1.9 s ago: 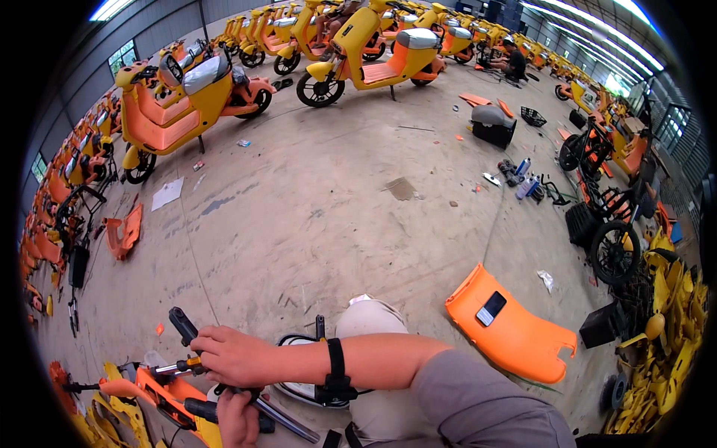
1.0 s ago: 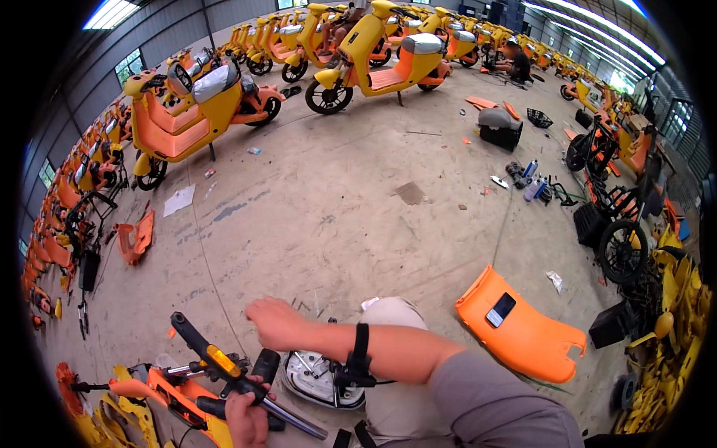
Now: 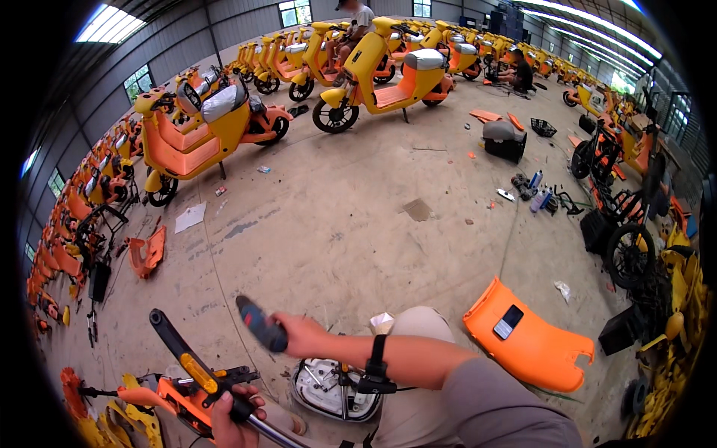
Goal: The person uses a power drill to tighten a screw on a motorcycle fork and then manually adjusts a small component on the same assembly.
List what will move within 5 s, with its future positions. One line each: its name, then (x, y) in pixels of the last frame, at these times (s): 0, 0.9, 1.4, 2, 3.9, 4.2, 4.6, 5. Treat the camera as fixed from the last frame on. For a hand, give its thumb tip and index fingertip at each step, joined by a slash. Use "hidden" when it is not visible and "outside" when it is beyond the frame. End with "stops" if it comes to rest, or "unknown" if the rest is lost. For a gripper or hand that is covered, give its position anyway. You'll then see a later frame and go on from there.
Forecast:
black fork leg with amber reflector: (206, 383) (224, 345) (224, 346) (227, 346) (202, 359) (217, 330) (224, 284) (276, 289)
blue cordless power drill: (264, 328) (240, 371) (243, 375) (244, 374) (262, 361) (277, 361) (287, 315) (304, 302)
left hand: (228, 394)/(235, 384) (254, 370)/(255, 368) (252, 368)/(255, 372) (248, 368)/(242, 368) (215, 357)/(232, 351) (218, 346)/(241, 327) (226, 311)/(250, 289) (243, 328)/(243, 324)
right hand: (277, 345)/(273, 329) (292, 389)/(275, 385) (294, 392)/(278, 383) (298, 390)/(283, 383) (293, 385)/(269, 366) (290, 391)/(271, 377) (288, 350)/(274, 335) (307, 328)/(306, 327)

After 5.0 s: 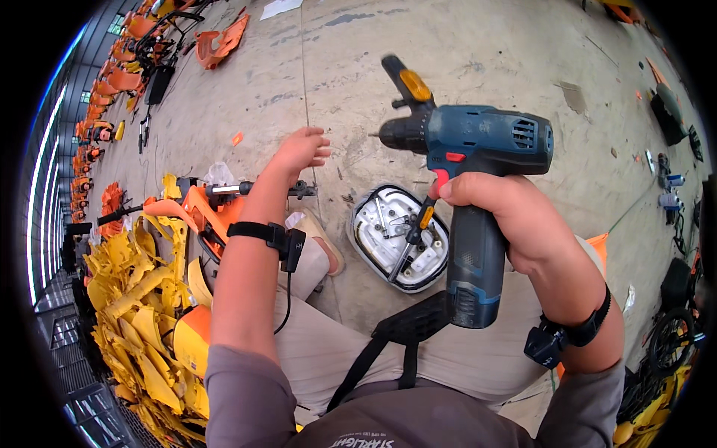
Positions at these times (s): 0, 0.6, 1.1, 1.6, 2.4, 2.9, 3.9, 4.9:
black fork leg with amber reflector: (417, 96) (404, 122) (407, 128) (394, 116) (268, 91) (309, 86) (303, 96) (304, 123)
blue cordless power drill: (476, 148) (464, 173) (459, 169) (449, 168) (398, 192) (442, 207) (426, 200) (425, 230)
small metal screw: hidden hidden hidden hidden (101, 252) (272, 186) (267, 181) (280, 171)
left hand: (321, 136)/(323, 128) (348, 198)/(347, 197) (355, 206)/(348, 207) (347, 170)/(343, 172) (77, 253)/(108, 232) (248, 186)/(278, 172) (245, 182)/(274, 165) (283, 184)/(265, 161)
right hand: (450, 191)/(439, 182) (438, 214)/(441, 185) (424, 196)/(438, 202) (419, 200)/(419, 204) (378, 259)/(356, 212) (415, 282)/(394, 220) (400, 268)/(378, 218) (402, 294)/(382, 243)

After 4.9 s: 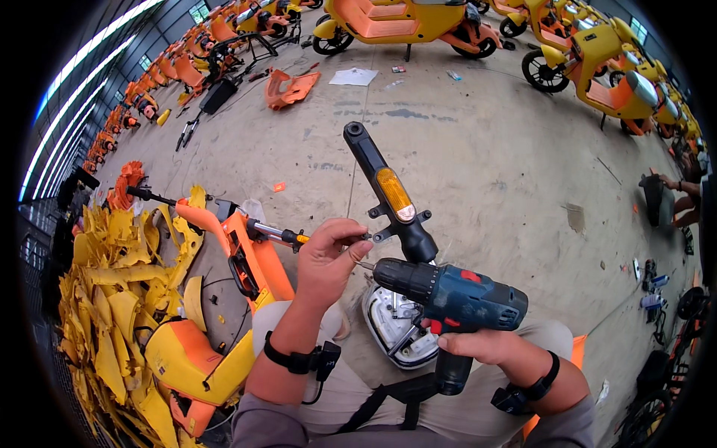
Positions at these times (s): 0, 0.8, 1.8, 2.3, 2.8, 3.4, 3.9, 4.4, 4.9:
black fork leg with amber reflector: (400, 211) (396, 219) (397, 221) (403, 218) (401, 219) (400, 216) (355, 220) (345, 219) (373, 229)
blue cordless power drill: (463, 301) (458, 309) (459, 311) (461, 311) (461, 313) (465, 311) (435, 324) (471, 322) (461, 304)
left hand: (368, 247)/(362, 226) (377, 254)/(380, 239) (381, 254)/(379, 240) (381, 255)/(375, 235) (386, 254)/(380, 231) (370, 249)/(363, 225) (394, 254)/(401, 244) (369, 261)/(365, 254) (388, 275)/(384, 261)
right hand: (441, 342)/(429, 307) (436, 347)/(430, 329) (436, 351)/(427, 331) (437, 350)/(429, 332) (435, 350)/(429, 332) (439, 350)/(427, 326) (415, 362)/(402, 342) (451, 353)/(443, 337) (433, 338)/(418, 310)

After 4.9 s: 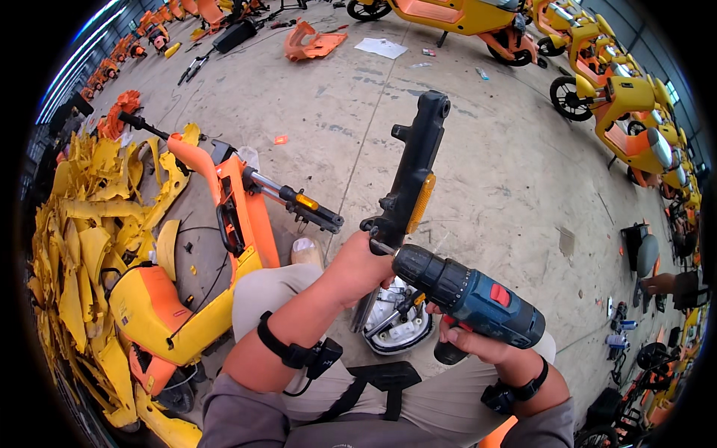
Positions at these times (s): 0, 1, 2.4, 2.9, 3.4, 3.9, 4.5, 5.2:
black fork leg with amber reflector: (401, 207) (398, 208) (405, 211) (406, 212) (407, 211) (422, 211) (436, 209) (444, 228)
blue cordless power drill: (482, 305) (481, 296) (473, 290) (474, 292) (474, 294) (517, 293) (528, 291) (398, 390)
left hand: (408, 260)/(405, 244) (408, 259)/(393, 237) (403, 261)/(391, 243) (400, 262)/(387, 244) (402, 262)/(386, 245) (415, 266)/(399, 250) (450, 291)/(421, 234) (455, 286)/(423, 238)
right hand: (449, 335)/(436, 303) (452, 332)/(435, 302) (453, 331)/(445, 318) (453, 330)/(443, 317) (450, 332)/(430, 304) (481, 319)/(476, 279) (487, 299)/(493, 264) (404, 358)/(395, 307)

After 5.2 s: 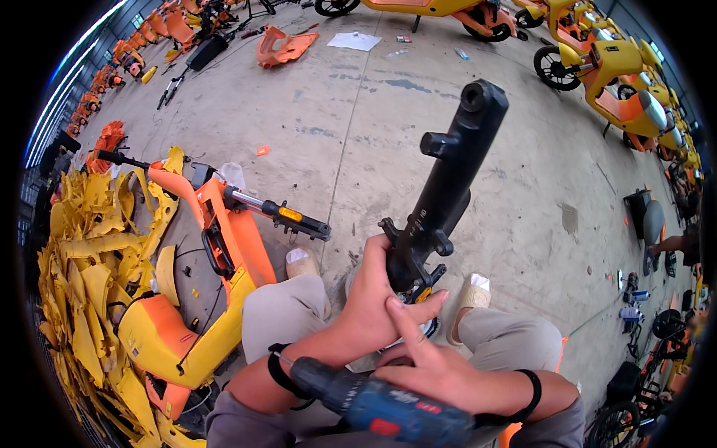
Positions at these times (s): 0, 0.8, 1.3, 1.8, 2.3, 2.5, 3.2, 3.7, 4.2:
black fork leg with amber reflector: (426, 233) (399, 218) (417, 221) (384, 194) (397, 201) (391, 197) (385, 200) (371, 194) (369, 191)
blue cordless power drill: (392, 409) (447, 376) (518, 275) (497, 276) (489, 272) (478, 268) (456, 270) (473, 284) (471, 284)
left hand: (443, 297)/(403, 246) (427, 273)/(391, 242) (410, 278)/(398, 261) (371, 247)/(355, 235) (369, 252)/(353, 233) (366, 245)/(351, 232) (362, 251)/(343, 228) (362, 253)/(351, 232) (366, 257)/(359, 242)
right hand: (395, 376)/(383, 322) (428, 344)/(412, 303) (508, 321)/(478, 250) (475, 318)/(450, 253) (466, 325)/(442, 255) (461, 313)/(430, 261) (449, 303)/(412, 279) (443, 329)/(423, 288) (441, 331)/(418, 294)

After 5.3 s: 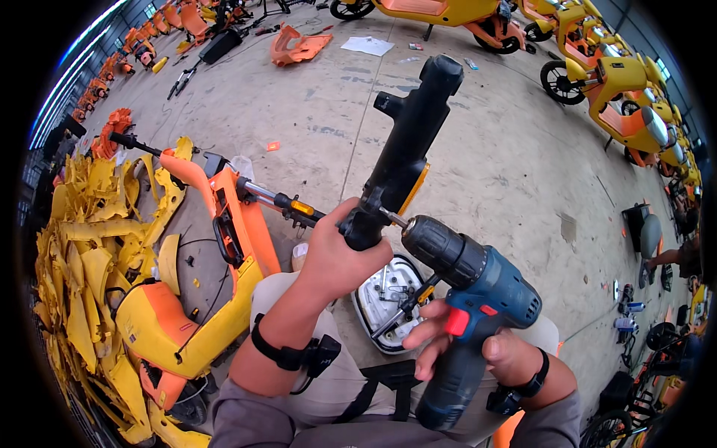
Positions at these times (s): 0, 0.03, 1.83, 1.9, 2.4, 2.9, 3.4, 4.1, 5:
black fork leg with amber reflector: (391, 185) (391, 185) (393, 197) (394, 197) (392, 195) (394, 196) (378, 198) (382, 204) (393, 199)
blue cordless power drill: (486, 289) (487, 288) (470, 295) (471, 295) (469, 295) (472, 297) (462, 300) (446, 325) (471, 298)
left hand: (386, 243)/(377, 226) (387, 243)/(378, 226) (373, 251)/(366, 230) (372, 249)/(365, 230) (370, 249)/(368, 226) (371, 250)/(369, 228) (367, 255)/(365, 230) (383, 263)/(373, 233) (383, 269)/(378, 253)
right hand: (497, 347)/(423, 305) (500, 344)/(423, 305) (432, 341)/(432, 319) (433, 341)/(435, 321) (431, 344)/(419, 316) (433, 341)/(424, 316) (423, 339)/(410, 313) (420, 325)/(417, 305) (427, 319)/(421, 289)

